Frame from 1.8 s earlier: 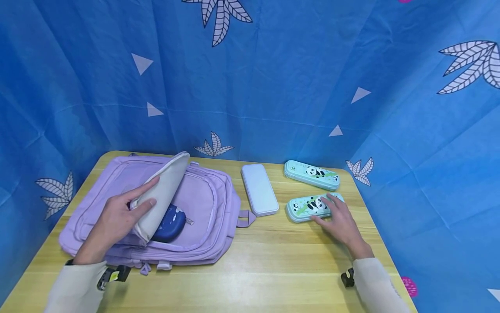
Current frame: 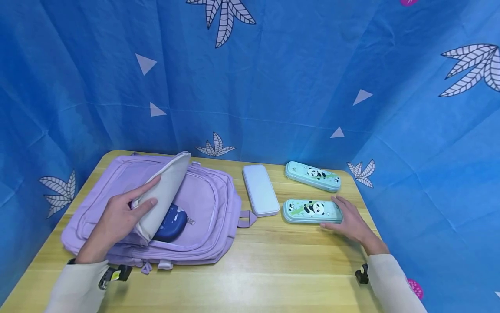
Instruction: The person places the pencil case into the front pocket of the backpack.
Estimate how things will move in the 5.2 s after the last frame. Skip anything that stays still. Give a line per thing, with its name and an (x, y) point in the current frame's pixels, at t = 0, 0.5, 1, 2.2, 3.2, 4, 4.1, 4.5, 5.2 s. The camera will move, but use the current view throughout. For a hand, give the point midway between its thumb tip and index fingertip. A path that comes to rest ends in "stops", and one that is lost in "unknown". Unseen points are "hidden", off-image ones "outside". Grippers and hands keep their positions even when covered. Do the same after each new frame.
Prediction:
mint panda pencil case: (312, 211) (313, 212) (315, 213) (306, 205) (281, 198) (259, 193) (257, 193) (246, 192) (229, 189)
right hand: (327, 209) (328, 210) (329, 214) (322, 207) (299, 199) (279, 196) (276, 196) (267, 194) (251, 192)

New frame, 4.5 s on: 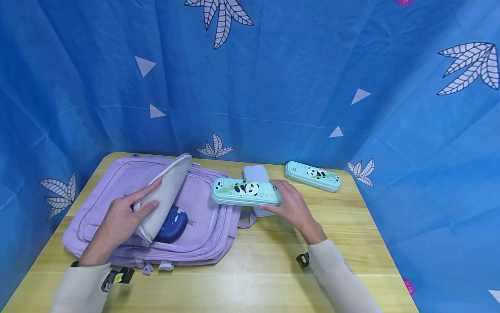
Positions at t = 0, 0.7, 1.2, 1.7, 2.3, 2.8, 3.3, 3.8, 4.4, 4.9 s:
mint panda pencil case: (246, 192) (229, 189) (217, 189) (207, 190) (196, 190) stops
right hand: (267, 194) (251, 192) (240, 189) (231, 190) (220, 189) (212, 190) (214, 190) (223, 192) (225, 193) (218, 194)

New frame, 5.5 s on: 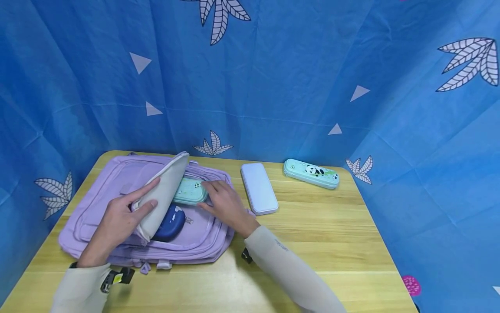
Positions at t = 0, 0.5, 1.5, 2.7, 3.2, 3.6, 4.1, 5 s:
left hand: (160, 188) (160, 188) (162, 189) (159, 188) (161, 188) (163, 188) (169, 187) (181, 179)
right hand: (202, 192) (195, 192) (190, 192) (223, 186) (241, 188) (250, 189) (255, 192) (255, 197)

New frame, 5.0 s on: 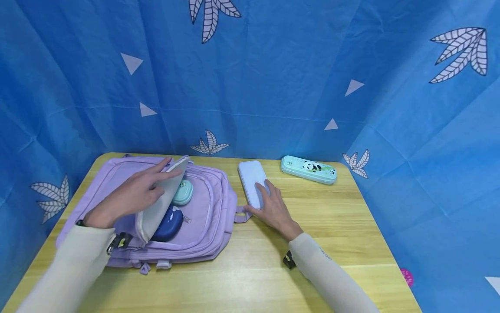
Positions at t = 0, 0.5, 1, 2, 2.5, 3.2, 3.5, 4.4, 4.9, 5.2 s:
purple backpack: (152, 209) (151, 209) (152, 209) (161, 210) (168, 211) (178, 212) (180, 212) (185, 212) stops
pale blue pencil case: (255, 184) (256, 183) (258, 183) (269, 187) (276, 186) (279, 186) (277, 186) (247, 207) (235, 213) (230, 216)
left hand: (176, 179) (179, 180) (180, 183) (185, 181) (192, 182) (202, 181) (204, 181) (208, 180) stops
right hand: (253, 194) (258, 193) (268, 193) (282, 196) (291, 196) (295, 195) (294, 196) (269, 212) (259, 216) (253, 219)

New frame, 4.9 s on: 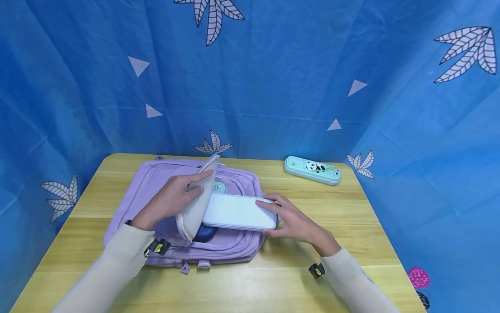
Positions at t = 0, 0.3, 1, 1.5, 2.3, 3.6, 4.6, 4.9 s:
pale blue pencil case: (238, 212) (233, 215) (224, 215) (220, 214) (220, 214) (218, 214) (219, 210) (219, 210)
right hand: (262, 216) (257, 219) (239, 218) (234, 217) (246, 218) (228, 211) (264, 197) (275, 194)

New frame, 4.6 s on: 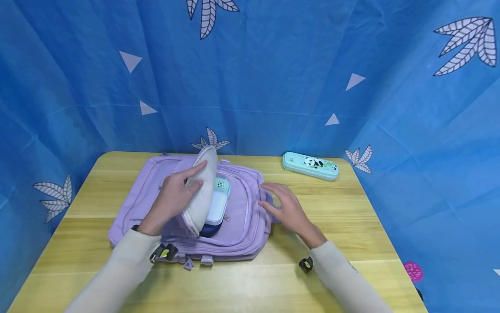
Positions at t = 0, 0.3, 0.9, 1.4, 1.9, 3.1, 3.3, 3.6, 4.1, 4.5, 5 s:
right hand: (261, 194) (273, 191) (295, 182) (306, 179) (311, 175) (319, 167) stops

